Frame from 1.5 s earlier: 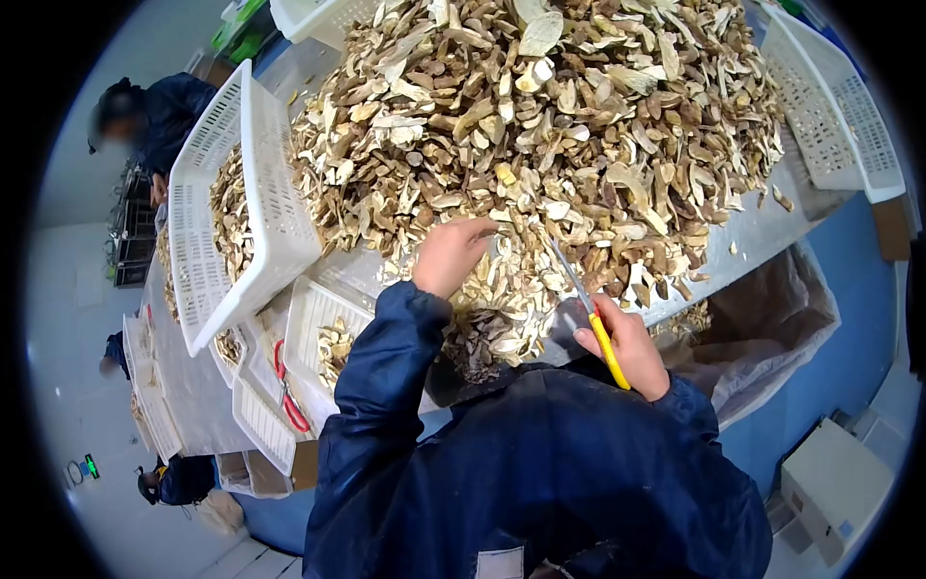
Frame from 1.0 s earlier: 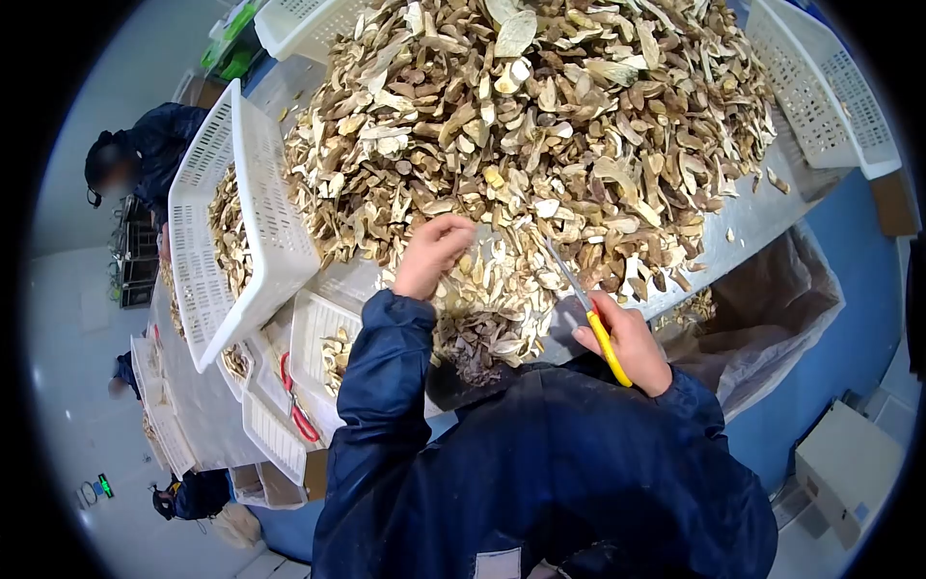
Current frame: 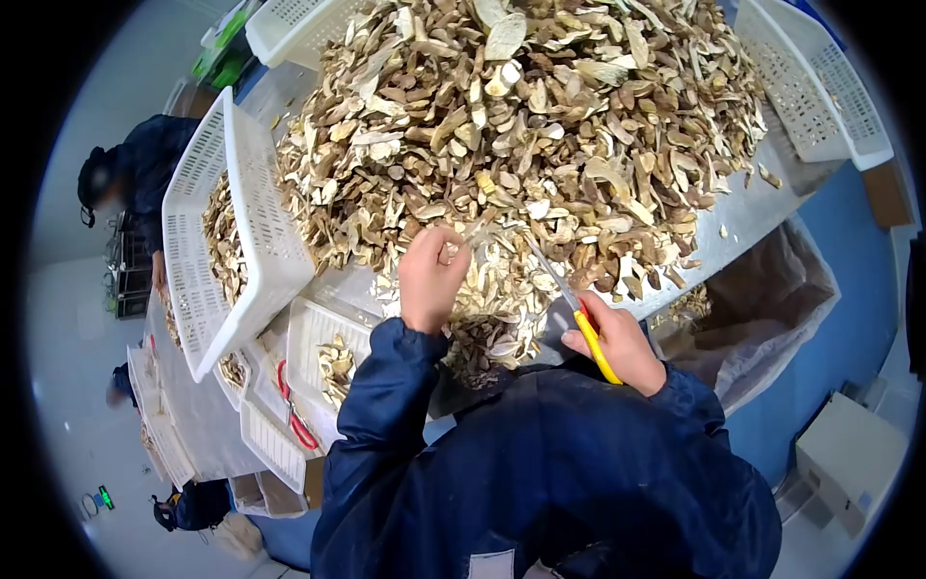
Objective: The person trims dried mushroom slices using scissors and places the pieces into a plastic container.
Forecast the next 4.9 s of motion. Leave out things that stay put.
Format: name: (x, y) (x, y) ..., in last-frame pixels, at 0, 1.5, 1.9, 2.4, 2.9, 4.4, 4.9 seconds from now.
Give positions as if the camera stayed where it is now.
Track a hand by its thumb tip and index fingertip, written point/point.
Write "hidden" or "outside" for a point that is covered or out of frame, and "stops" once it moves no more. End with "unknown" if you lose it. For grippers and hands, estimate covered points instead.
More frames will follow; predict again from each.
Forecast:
scissors with yellow and red handles: (577, 310) (577, 318) (583, 317) (560, 328) (541, 346) (601, 310) (617, 304)
small dried mushroom slice: hidden hidden hidden (471, 271) (480, 311) hidden hidden
left hand: (463, 247)/(456, 244) (456, 260)/(462, 254) (506, 250)/(500, 243) (479, 277)/(476, 287) (481, 322)/(488, 319) (468, 261)/(478, 251) (512, 236)/(503, 233)
right hand: (561, 339)/(576, 301) (564, 340)/(565, 321) (568, 340)/(572, 320) (546, 355)/(564, 317) (531, 376)/(547, 342) (581, 335)/(587, 313) (602, 321)/(596, 308)

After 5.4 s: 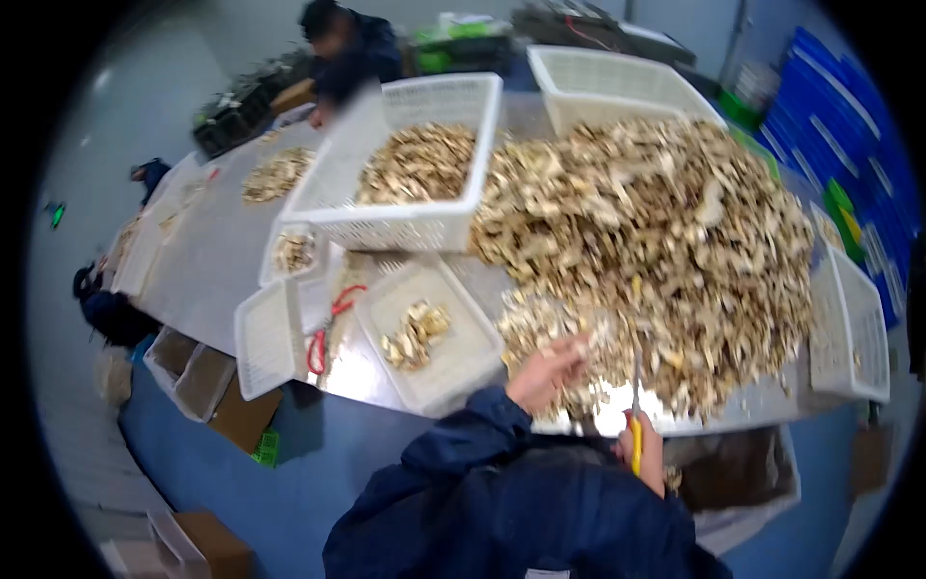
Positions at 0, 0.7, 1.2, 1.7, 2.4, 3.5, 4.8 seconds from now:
scissors with yellow and red handles: (635, 414) (593, 436) (644, 430) (654, 440) (646, 413) (675, 413) (656, 399)
pale dried mushroom slice: (596, 337) (565, 382) (547, 372) hidden hidden hidden hidden
left hand: (575, 350)/(585, 336) (566, 384)/(567, 373) (544, 352)/(553, 352) (599, 343)/(595, 337) (585, 340)/(581, 336) (640, 364)/(646, 364) (588, 301)/(591, 301)
right hand: (618, 431)/(621, 418) (575, 452)/(596, 434) (630, 442)/(631, 432) (641, 451)/(643, 441) (642, 413)/(634, 433) (669, 416)/(659, 419) (651, 402)/(645, 413)

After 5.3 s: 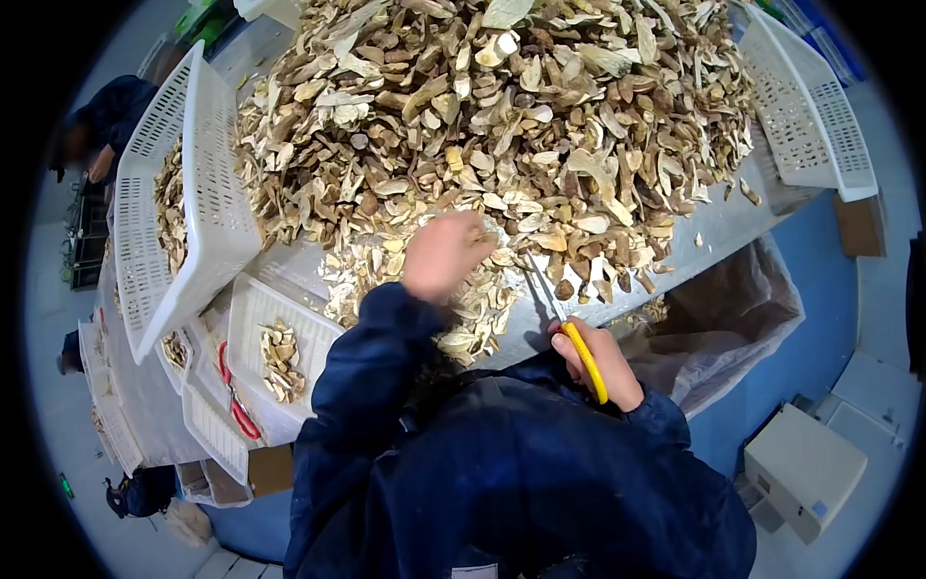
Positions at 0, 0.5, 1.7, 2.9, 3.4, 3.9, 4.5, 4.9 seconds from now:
scissors with yellow and red handles: (563, 321) (562, 317) (564, 316) (511, 333) (500, 341) (515, 325) (624, 322) (615, 323)
thin dried mushroom slice: hidden hidden hidden (378, 323) (433, 305) (291, 372) hidden hidden
left hand: (489, 241)/(480, 239) (406, 241)/(413, 231) (461, 246)/(471, 229) (378, 333)/(368, 321) (441, 316)/(429, 305) (301, 359)/(291, 351) (530, 327)/(538, 304) (533, 299)/(535, 286)
right hand: (552, 339)/(556, 343) (551, 337)/(553, 333) (550, 339)/(552, 328) (502, 370)/(508, 324) (487, 379)/(489, 321) (496, 354)/(498, 330) (612, 333)/(600, 314) (606, 337)/(590, 316)

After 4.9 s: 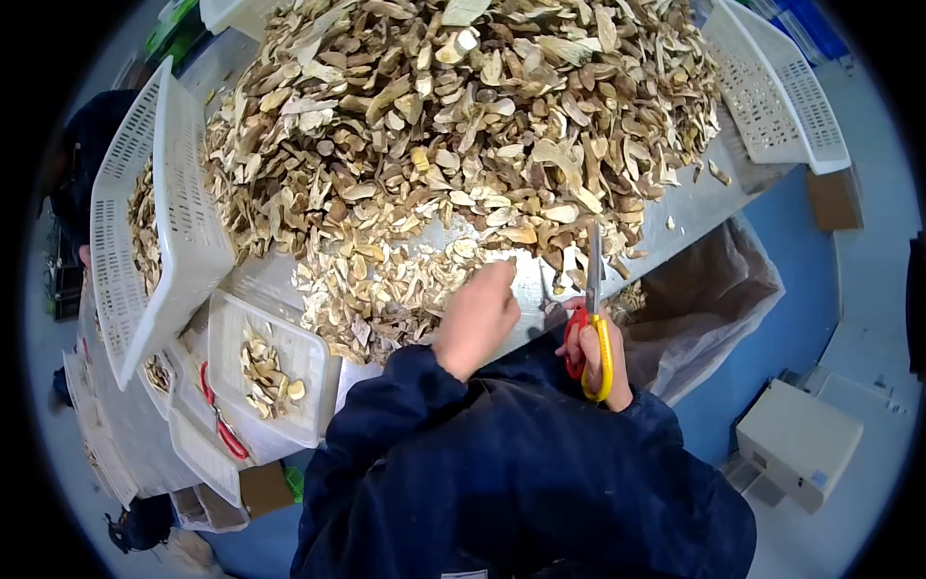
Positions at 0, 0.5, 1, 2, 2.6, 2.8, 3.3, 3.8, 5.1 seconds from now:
scissors with yellow and red handles: (592, 310) (597, 311) (595, 307) (590, 304) (594, 304) (598, 304) (583, 305) (530, 320) (511, 345)
handful of dried mushroom slices: hidden hidden hidden hidden (436, 233) (435, 230) (430, 220) (419, 262) (404, 323)
left hand: (507, 292)/(508, 279) (508, 273)/(497, 269) (501, 248)/(505, 223) (513, 242)/(500, 218) (434, 219)/(442, 212) (488, 238)/(479, 226) (428, 219)/(431, 218) (395, 240)/(425, 242) (403, 303)/(414, 312)
right hand: (584, 324)/(566, 305) (589, 327)/(568, 305) (588, 325)/(568, 302) (579, 318)/(563, 297) (578, 318)/(564, 298) (583, 317)/(568, 295) (566, 322)/(552, 300) (510, 353)/(522, 309) (496, 375)/(508, 341)

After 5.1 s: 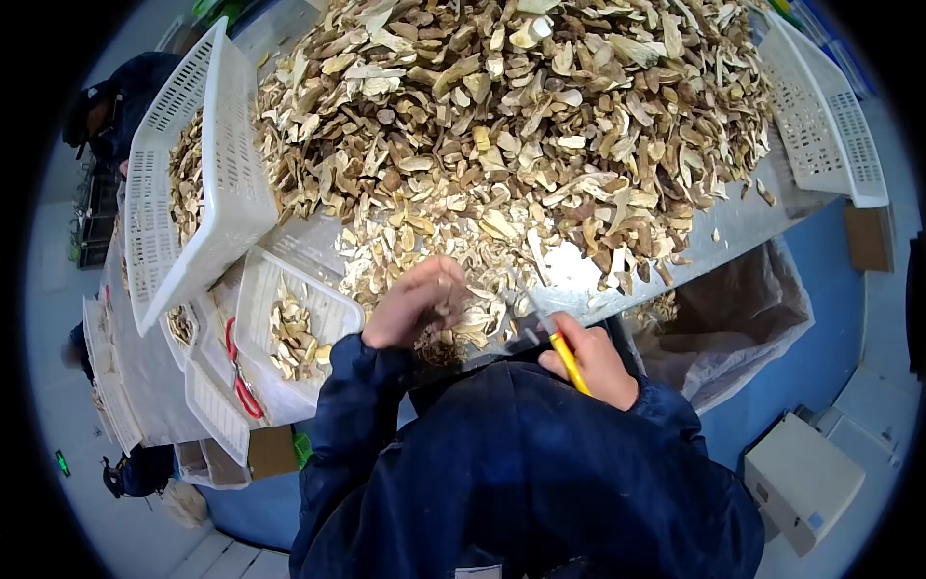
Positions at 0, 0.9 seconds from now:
scissors with yellow and red handles: (553, 333) (564, 315)
handful of dried mushroom slices: (451, 297) (491, 254)
left hand: (453, 276)/(462, 287) (493, 269)/(497, 272)
right hand: (535, 361)/(550, 330) (546, 347)/(566, 292)

